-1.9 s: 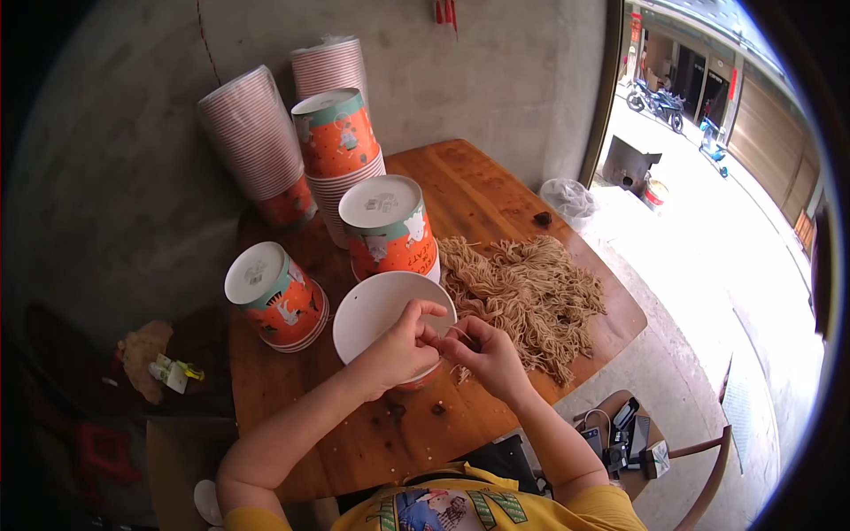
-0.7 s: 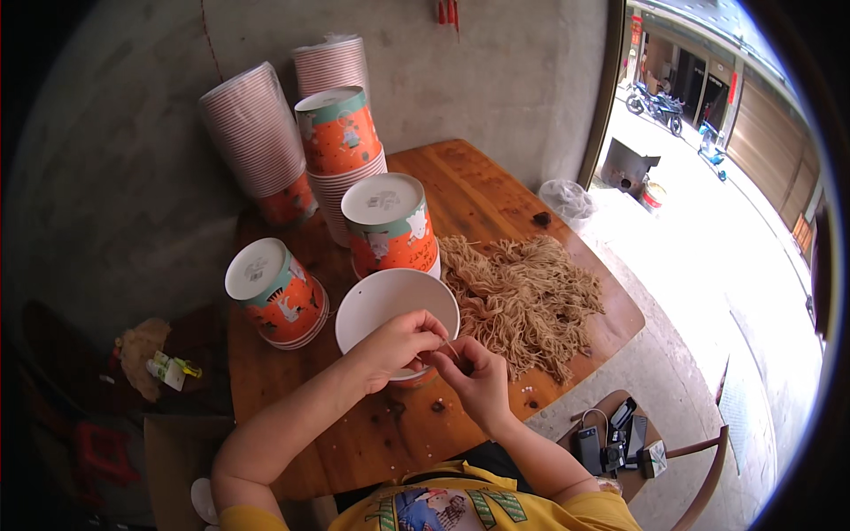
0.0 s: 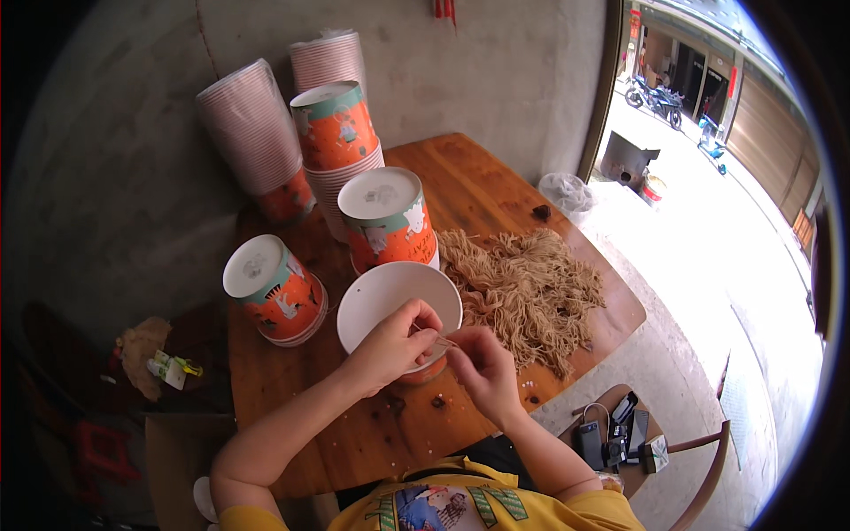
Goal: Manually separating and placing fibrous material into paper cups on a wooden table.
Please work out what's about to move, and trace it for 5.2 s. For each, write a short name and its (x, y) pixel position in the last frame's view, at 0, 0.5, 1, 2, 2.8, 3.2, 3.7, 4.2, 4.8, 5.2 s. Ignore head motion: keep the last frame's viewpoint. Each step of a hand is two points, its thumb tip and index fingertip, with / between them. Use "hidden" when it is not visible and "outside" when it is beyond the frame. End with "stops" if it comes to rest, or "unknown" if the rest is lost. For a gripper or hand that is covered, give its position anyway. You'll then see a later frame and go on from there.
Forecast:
left hand: (436, 337)/(436, 331) (441, 341)/(438, 315) (448, 344)/(453, 319) (441, 343)/(438, 336) (445, 340)/(443, 330) (446, 340)/(443, 319) (446, 344)/(443, 322) (448, 342)/(443, 321) (449, 348)/(447, 320) (439, 351)/(440, 339)

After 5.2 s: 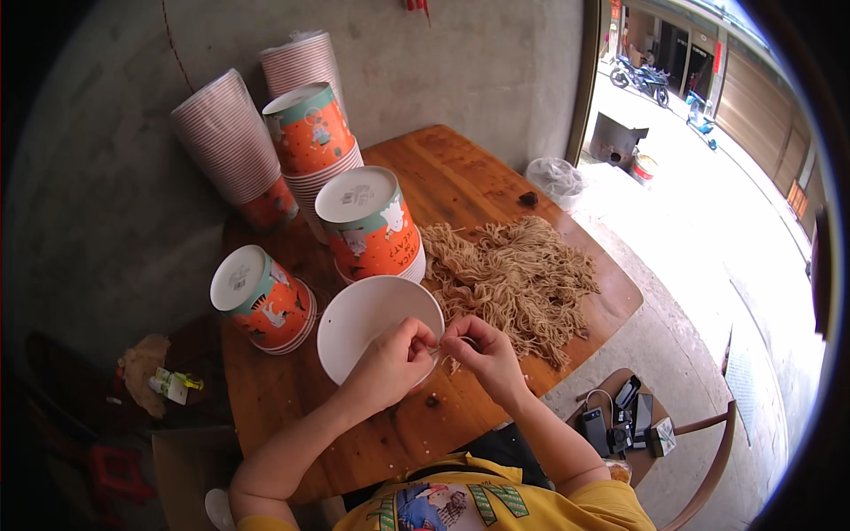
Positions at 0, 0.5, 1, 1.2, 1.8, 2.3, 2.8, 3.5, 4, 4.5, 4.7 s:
orange and teal paper cup: (380, 336) (380, 339) (381, 339) (382, 339) (381, 339) (382, 339) (400, 343) (373, 342) (374, 343) (366, 365) (354, 360)
strand of tan twine: (440, 346) (443, 347) (446, 345) (447, 345) (447, 343) (446, 358) (428, 366) (373, 358) (367, 362) (393, 323) (406, 317)
left hand: (427, 352)/(427, 339) (437, 352)/(431, 347) (435, 349)/(433, 344) (437, 347)/(434, 343) (435, 344)/(433, 341) (433, 348)/(425, 341) (393, 409)/(390, 400) (366, 378)/(359, 379) (367, 407)/(364, 396) (306, 380)/(307, 379) (298, 365)/(298, 368)
right hand: (447, 339)/(447, 339) (449, 342)/(449, 340) (458, 335)/(455, 341) (459, 337)/(455, 343) (452, 344)/(449, 336) (453, 366)/(460, 354) (439, 352)/(437, 343) (379, 342)/(392, 335) (369, 340)/(385, 333) (484, 274)/(473, 273) (541, 274)/(533, 258)

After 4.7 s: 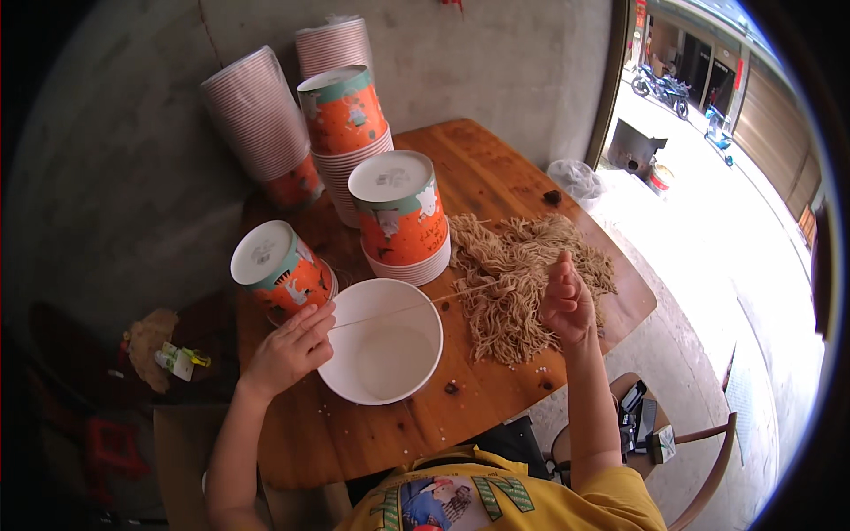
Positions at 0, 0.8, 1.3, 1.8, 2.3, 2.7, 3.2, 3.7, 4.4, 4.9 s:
orange and teal paper cup: (379, 341) (369, 329) (365, 326) (366, 325) (367, 325) (366, 324) (362, 325) (364, 324) (372, 332) (371, 330)
strand of tan twine: (433, 301) (396, 305) (393, 295) (397, 290) (402, 295) (403, 295) (388, 285) (394, 285) (423, 300) (432, 297)
left hand: (320, 343)/(321, 346) (385, 353)/(386, 332) (389, 353)/(391, 327) (394, 354)/(398, 346) (402, 360)/(401, 351) (392, 356)/(398, 346) (382, 355)/(378, 327) (387, 358)/(389, 328) (420, 344)/(419, 343) (407, 325)/(406, 329)
right hand: (567, 269)/(561, 252) (435, 333)/(433, 333) (420, 334)/(413, 326) (436, 333)/(433, 324) (429, 339)/(425, 329) (417, 355)/(424, 351) (405, 344)/(415, 340) (404, 345)/(412, 339) (434, 351)/(440, 344) (450, 349)/(454, 339)

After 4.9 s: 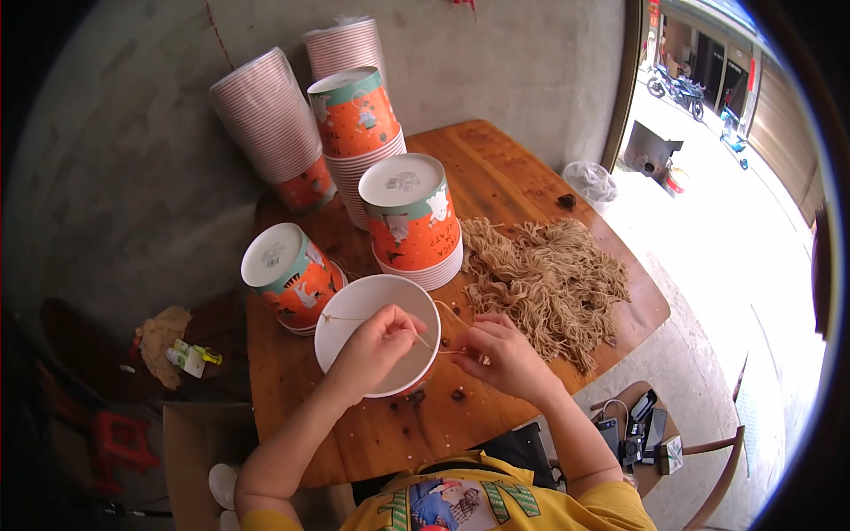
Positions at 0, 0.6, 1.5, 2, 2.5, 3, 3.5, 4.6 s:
strand of tan twine: (440, 304) (421, 314) (432, 313) (433, 331) (395, 319) (409, 314) (433, 322) (434, 318)
left hand: (414, 332)/(412, 335) (438, 331)/(438, 336) (439, 328)/(446, 329) (441, 330)/(447, 326) (443, 341)/(437, 328) (440, 347)/(448, 334) (432, 340)/(435, 320) (430, 340)/(426, 332)
right hand: (457, 356)/(461, 346) (430, 329)/(435, 324) (453, 337)/(455, 324) (445, 351)/(455, 344) (460, 342)/(464, 330) (454, 350)/(458, 333) (445, 344)/(453, 335) (442, 347)/(449, 340)

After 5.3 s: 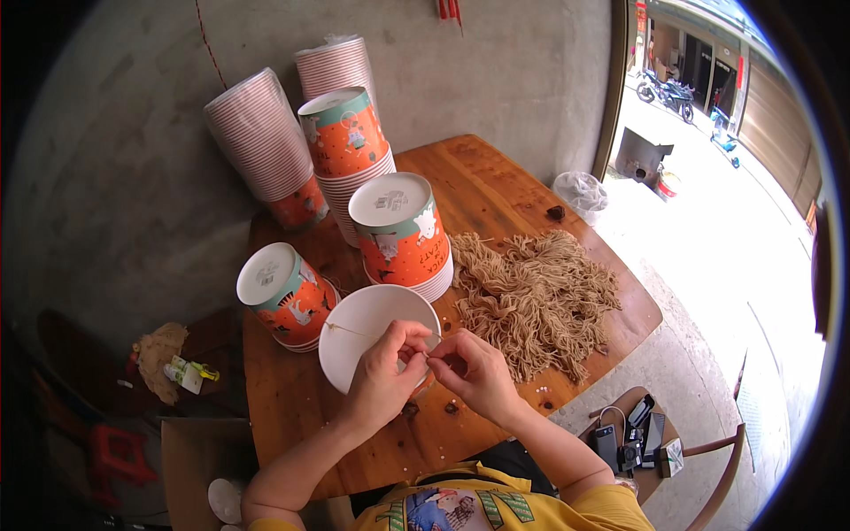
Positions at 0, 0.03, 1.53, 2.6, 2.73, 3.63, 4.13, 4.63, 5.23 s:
strand of tan twine: (425, 337) (425, 337) (425, 337) (440, 339) (441, 340) (443, 352) (441, 343) (437, 335) (435, 342)
left hand: (422, 355)/(422, 333) (422, 355)/(422, 332) (427, 356)/(416, 332) (431, 353)/(429, 336) (431, 352)/(429, 337) (429, 358)/(425, 350) (426, 355)/(421, 352) (419, 359)/(418, 352) (443, 372)/(436, 368)
right hand: (433, 365)/(440, 357) (433, 365)/(440, 357) (442, 359)/(443, 349) (449, 344)/(451, 341) (450, 343)/(452, 340) (450, 359)/(452, 348) (449, 363)/(455, 354) (466, 363)/(465, 354) (463, 368)/(450, 360)

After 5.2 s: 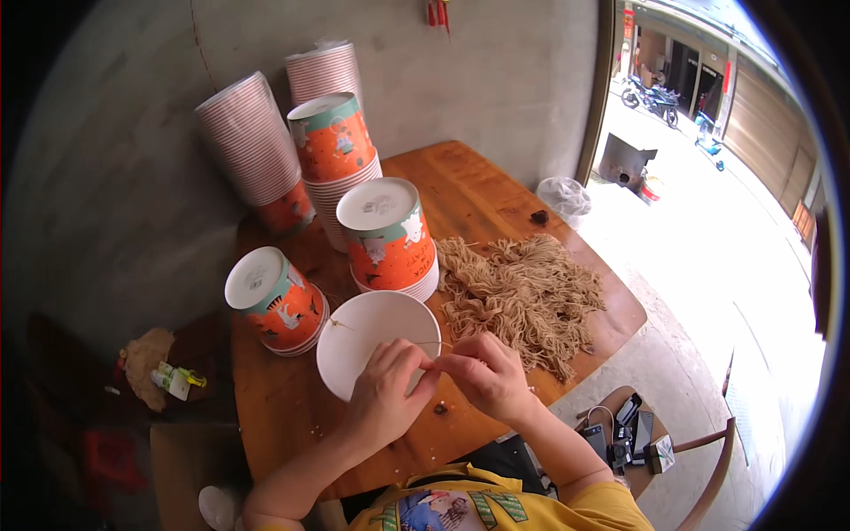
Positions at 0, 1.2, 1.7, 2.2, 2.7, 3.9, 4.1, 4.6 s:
orange and teal paper cup: (379, 348) (236, 267) (267, 284) (279, 278) (277, 270) stops
orange and teal paper cup: (385, 234) (385, 234) (385, 234) (380, 236) (370, 192) (353, 337) stops
strand of tan twine: hidden hidden hidden hidden hidden (447, 300) (425, 345) (447, 386)
left hand: (434, 372)/(427, 368) (168, 290)/(198, 254) (260, 311)/(226, 268) (273, 299)/(238, 271) (266, 286)/(240, 273) (387, 379)/(380, 376) (378, 384)/(377, 374) (381, 435)/(375, 424)
right hand: (453, 368)/(441, 359) (295, 271)/(301, 225) (322, 240)/(325, 196) (358, 219)/(373, 198) (369, 170)/(383, 154) (451, 304)/(454, 304) (422, 344)/(425, 349) (385, 423)/(393, 408)

